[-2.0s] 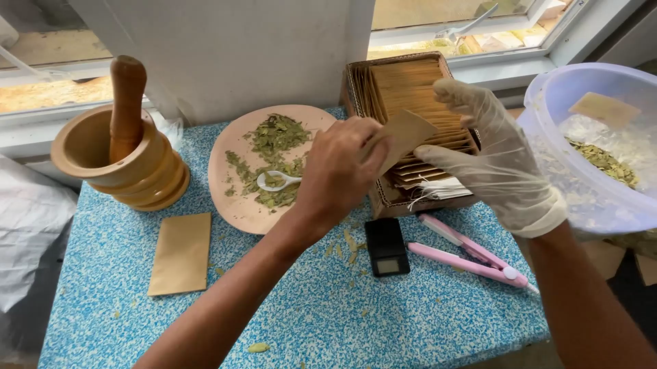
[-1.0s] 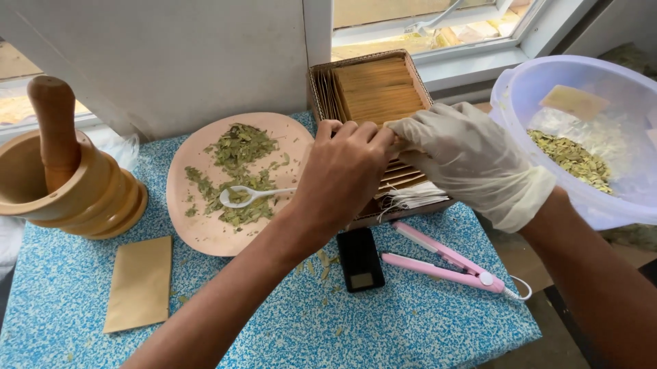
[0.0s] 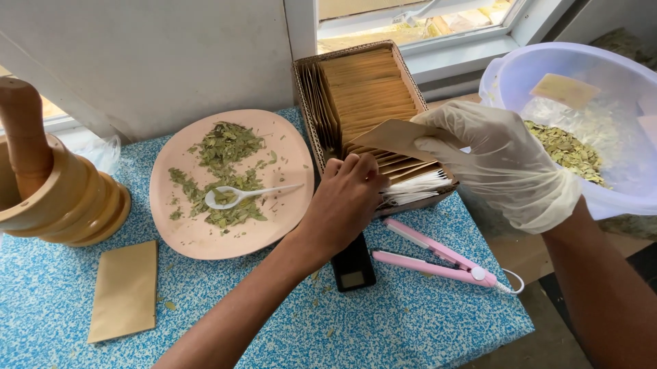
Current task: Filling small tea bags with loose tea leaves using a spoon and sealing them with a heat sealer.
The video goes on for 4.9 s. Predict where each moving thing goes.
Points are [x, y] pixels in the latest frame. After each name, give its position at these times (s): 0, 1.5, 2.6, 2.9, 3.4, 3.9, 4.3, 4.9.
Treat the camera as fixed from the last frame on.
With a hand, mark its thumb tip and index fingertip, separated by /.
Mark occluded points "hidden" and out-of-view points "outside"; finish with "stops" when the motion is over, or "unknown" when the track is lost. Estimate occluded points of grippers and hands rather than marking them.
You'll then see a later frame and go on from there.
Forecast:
brown paper sachet: [402, 138] [403, 151] [400, 153] [400, 157] [400, 159] [395, 163] stops
left hand: [373, 191]/[379, 188] [376, 204]/[378, 197] [362, 170]/[376, 161] [362, 184]/[373, 175] [370, 184]/[362, 189] [372, 200]/[366, 201] [352, 204]/[367, 193] [360, 196]/[350, 191]
right hand: [424, 142]/[408, 124] [428, 153]/[413, 138] [418, 154]/[412, 143] [416, 159]/[407, 151] [416, 160]/[403, 152] [414, 163]/[404, 153] [411, 168]/[405, 153] [416, 167]/[408, 158]

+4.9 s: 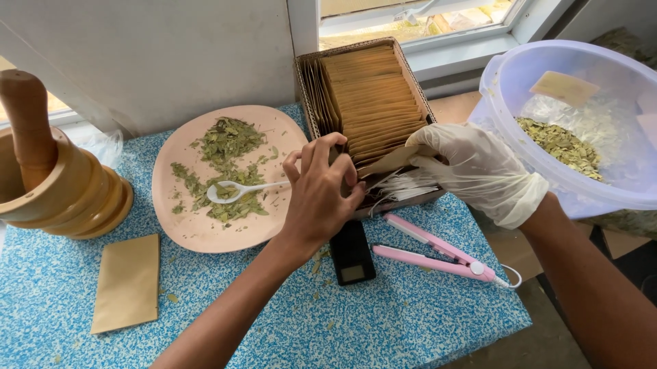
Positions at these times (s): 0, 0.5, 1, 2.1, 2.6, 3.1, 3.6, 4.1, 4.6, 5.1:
brown paper sachet: [394, 160] [391, 161] [379, 171] hidden hidden hidden hidden hidden hidden hidden
small white tea bag: hidden hidden hidden [379, 182] [379, 182] [358, 186] [367, 174] [263, 238] [238, 259] [246, 268]
left hand: [361, 191]/[351, 185] [358, 170]/[343, 157] [361, 165]/[352, 150] [372, 179]/[363, 167] [372, 174]/[365, 169] [371, 169]/[361, 162] [363, 182]/[360, 167] [265, 241]/[246, 199] [237, 264]/[219, 227] [226, 259]/[228, 243]
right hand: [416, 162]/[409, 152] [409, 165]/[416, 156] [393, 162]/[405, 163] [397, 175]/[407, 167] [401, 179]/[403, 170] [363, 192]/[371, 185] [392, 149]/[389, 148] [261, 219]/[256, 211] [245, 260]/[246, 235] [255, 254]/[257, 244]

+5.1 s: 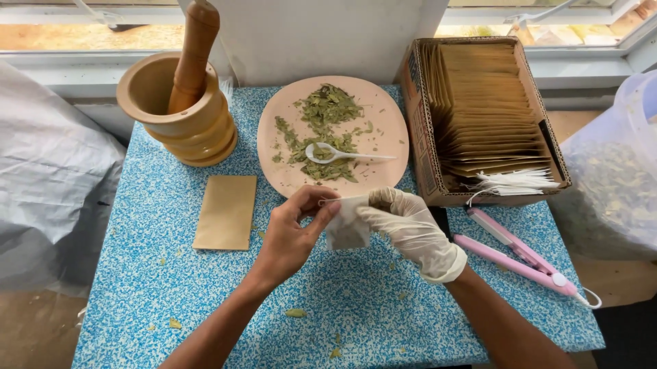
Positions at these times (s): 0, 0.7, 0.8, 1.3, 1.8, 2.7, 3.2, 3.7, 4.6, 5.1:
small white tea bag: [348, 221] [353, 222] [355, 220] [356, 224] [356, 219] [357, 220] [357, 218] [356, 213] [353, 218] [360, 229]
left hand: [336, 208]/[339, 195] [345, 216]/[344, 201] [339, 209]/[338, 206] [344, 214]/[339, 213] [338, 207]/[335, 205] [341, 214]/[340, 210] [335, 209]/[336, 209] [335, 210]/[334, 209] [339, 216]/[338, 215] [345, 224]/[346, 218]
right hand: [351, 212]/[353, 204] [359, 207]/[361, 205] [358, 207]/[361, 205] [354, 208]/[358, 207] [360, 214]/[361, 207] [355, 214]/[363, 212] [355, 216]/[356, 213] [368, 202]/[370, 198] [362, 212]/[366, 205] [357, 220]/[354, 210]

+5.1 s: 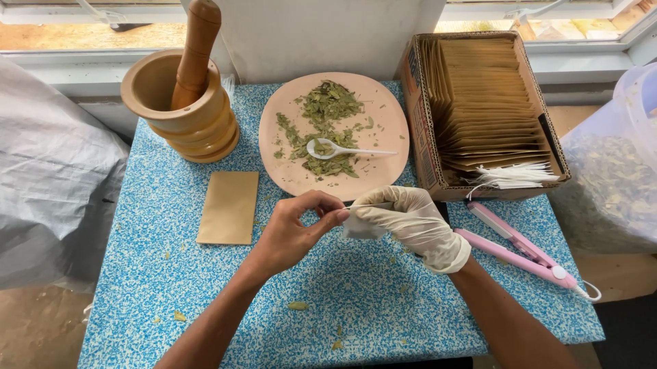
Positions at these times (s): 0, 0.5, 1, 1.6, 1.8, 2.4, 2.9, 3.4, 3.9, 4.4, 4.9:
small white tea bag: [361, 222] [362, 225] [359, 222] [365, 218] [369, 214] [362, 219] [357, 222] [357, 219] [359, 222] [357, 218] [356, 206]
right hand: [358, 214]/[355, 204] [353, 214]/[350, 205] [352, 212]/[351, 203] [365, 196]/[362, 194] [370, 189]/[367, 188] [351, 206]/[351, 201] [351, 209]/[351, 201] [348, 208]/[350, 197] [351, 208]/[352, 199] [353, 205]/[355, 194] [350, 212]/[354, 188]

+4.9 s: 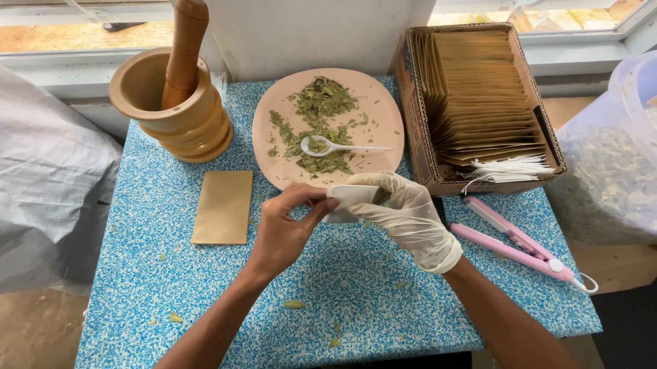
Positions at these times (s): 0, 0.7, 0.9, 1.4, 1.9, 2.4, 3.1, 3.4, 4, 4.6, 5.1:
small white tea bag: [349, 203] [349, 208] [349, 208] [350, 207] [353, 199] [357, 201] [361, 209] [354, 214] [349, 215] [358, 217] [357, 218]
pink heat sealer: [512, 244] [512, 244] [512, 244] [512, 244] [512, 244] [513, 241] [491, 240] [419, 213] [389, 210] [394, 214] [393, 214]
left hand: [335, 203]/[335, 199] [334, 202]/[334, 197] [338, 206]/[337, 199] [337, 207]/[336, 201] [338, 203]/[336, 198] [336, 209]/[339, 196] [339, 216]/[341, 203] [336, 217]/[337, 204] [335, 221]/[335, 208] stops
right hand: [344, 209]/[347, 185] [355, 202]/[360, 193] [355, 197]/[357, 188] [356, 196]/[358, 190] [355, 198]/[360, 183] [475, 259]/[509, 207] [460, 254]/[467, 220] [395, 238]/[405, 180] [366, 230]/[374, 183] [365, 227]/[377, 195] [366, 228]/[376, 195]

